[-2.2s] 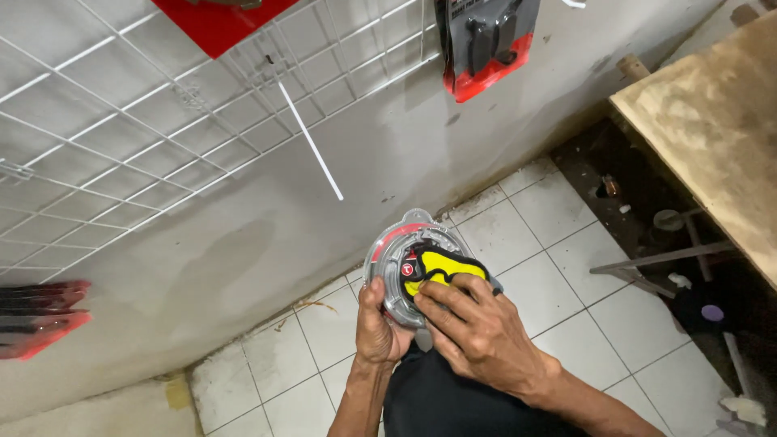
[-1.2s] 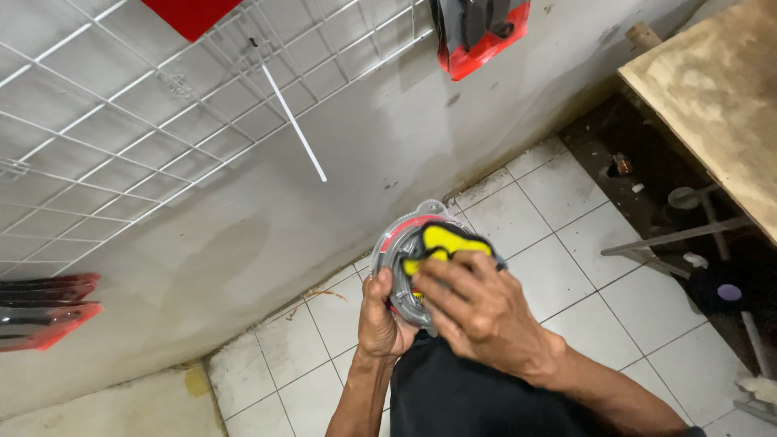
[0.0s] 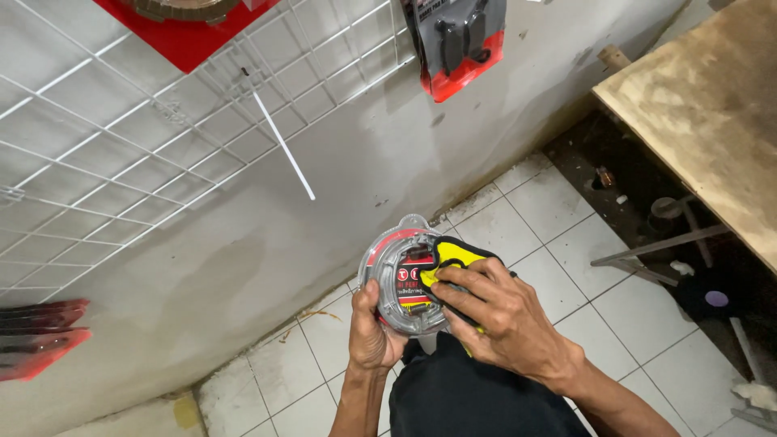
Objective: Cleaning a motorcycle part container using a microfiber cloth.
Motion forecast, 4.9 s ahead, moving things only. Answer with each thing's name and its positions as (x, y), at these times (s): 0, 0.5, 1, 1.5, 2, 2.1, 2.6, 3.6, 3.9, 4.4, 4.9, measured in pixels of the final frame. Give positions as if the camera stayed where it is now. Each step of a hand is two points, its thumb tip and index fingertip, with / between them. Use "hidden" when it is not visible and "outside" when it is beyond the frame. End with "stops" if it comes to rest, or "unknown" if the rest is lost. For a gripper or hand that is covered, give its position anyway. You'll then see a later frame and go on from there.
yellow and grey microfiber cloth: (459, 262) (464, 265) (467, 248) (456, 260) (457, 255) (448, 261) (465, 247) (453, 235) (461, 256) (444, 266) (467, 274)
left hand: (372, 284)/(401, 262) (380, 283)/(407, 262) (388, 285)/(412, 265) (387, 285)/(413, 266) (384, 283)/(413, 265) (385, 282)/(412, 266) (384, 283)/(411, 263) (390, 284)/(411, 264) (380, 283)/(407, 262) (386, 283)/(410, 265) (379, 283)/(408, 263)
right hand: (452, 316)/(435, 289) (449, 323)/(434, 294) (442, 306)/(430, 281) (436, 320)/(423, 293) (438, 307)/(425, 280) (435, 314)/(422, 289) (443, 301)/(430, 274) (429, 291)/(415, 264) (443, 312)/(425, 286) (432, 313)/(417, 289) (458, 324)/(440, 302)

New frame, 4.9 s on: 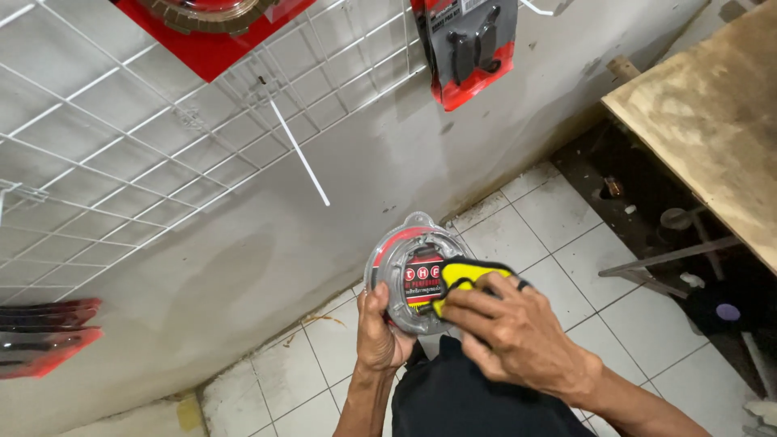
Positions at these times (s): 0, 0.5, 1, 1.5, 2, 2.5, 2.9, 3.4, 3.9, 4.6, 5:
round clear plastic brake shoe container: (419, 277) (423, 277) (422, 280) (424, 286) (407, 280) (413, 300) (444, 338) (448, 353) (425, 351) (424, 337) (410, 330)
yellow and grey microfiber cloth: (471, 278) (471, 268) (469, 272) (472, 240) (478, 307) (485, 300) (476, 291) (455, 309) (483, 292) (461, 296) (500, 264)
left hand: (384, 287)/(412, 267) (387, 286)/(414, 265) (385, 288)/(414, 268) (386, 293)/(413, 270) (368, 297)/(390, 260) (379, 314)/(401, 274) (418, 346)/(440, 319) (421, 358)/(437, 347) (389, 358)/(420, 327) (392, 347)/(419, 316) (368, 341)/(387, 302)
right hand: (462, 329)/(444, 306) (461, 310)/(445, 289) (458, 318)/(441, 295) (447, 293)/(435, 266) (483, 293)/(469, 259) (476, 286)/(466, 259) (466, 277)/(452, 254) (441, 305)/(424, 276) (476, 273)/(468, 262) (440, 288)/(444, 285) (513, 247)/(504, 243)

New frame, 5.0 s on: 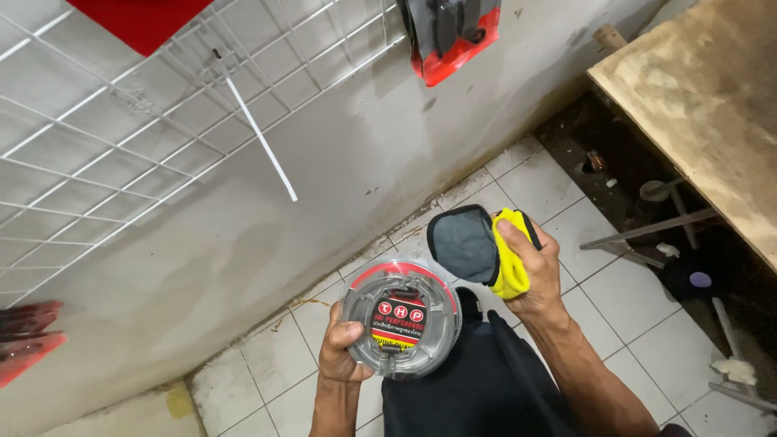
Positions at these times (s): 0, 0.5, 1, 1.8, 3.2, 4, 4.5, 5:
round clear plastic brake shoe container: (399, 318) (384, 283) (363, 285) (396, 301) (413, 302) (403, 303) (395, 295) (386, 287)
yellow and grey microfiber cloth: (489, 249) (459, 300) (486, 271) (434, 259) (418, 268) (446, 282) (442, 292) (431, 323)
left hand: (357, 331)/(376, 291) (350, 303)/(361, 259) (348, 326)/(330, 283) (398, 339)/(394, 323) (420, 341)/(416, 327) (407, 340)/(401, 314) (410, 337)/(384, 317) (412, 320)/(393, 289)
right hand: (502, 232)/(492, 228) (448, 280)/(442, 283) (492, 260)/(481, 249) (434, 288)/(416, 264) (438, 322)/(407, 311) (431, 279)/(430, 254) (435, 270)/(429, 264) (419, 292)/(403, 296)

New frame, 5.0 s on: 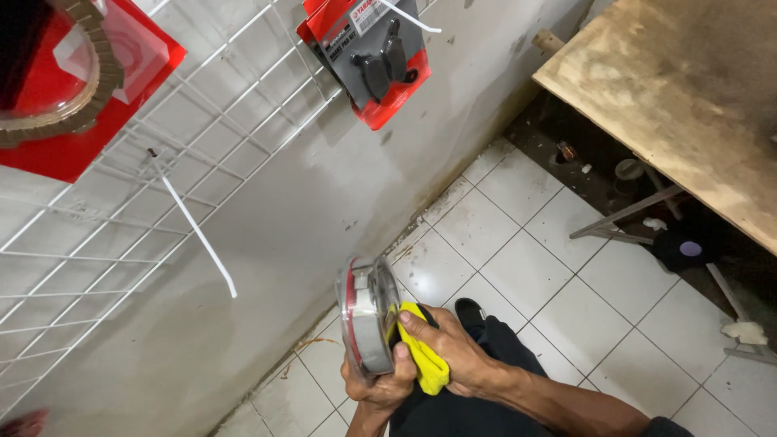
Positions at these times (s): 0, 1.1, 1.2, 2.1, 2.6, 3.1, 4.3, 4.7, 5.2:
round clear plastic brake shoe container: (370, 318) (398, 320) (394, 322) (409, 322) (415, 324) (417, 330) (394, 288) (402, 289) (402, 285)
yellow and grey microfiber cloth: (420, 347) (435, 306) (430, 325) (475, 303) (464, 299) (408, 299) (458, 289) (423, 294) (418, 321)
left hand: (400, 347)/(377, 319) (417, 363)/(385, 318) (417, 355)/(378, 310) (353, 388)/(389, 291) (411, 367)/(403, 290) (420, 375)/(423, 339) (390, 326)/(374, 281) (406, 334)/(382, 278) (389, 332)/(381, 278)
right hand: (404, 318)/(391, 323) (421, 286)/(412, 277) (415, 302)/(405, 303) (451, 306)/(451, 271) (446, 310)/(437, 281) (432, 348)/(403, 341) (461, 292)/(457, 254) (413, 325)/(405, 283) (428, 354)/(397, 322)

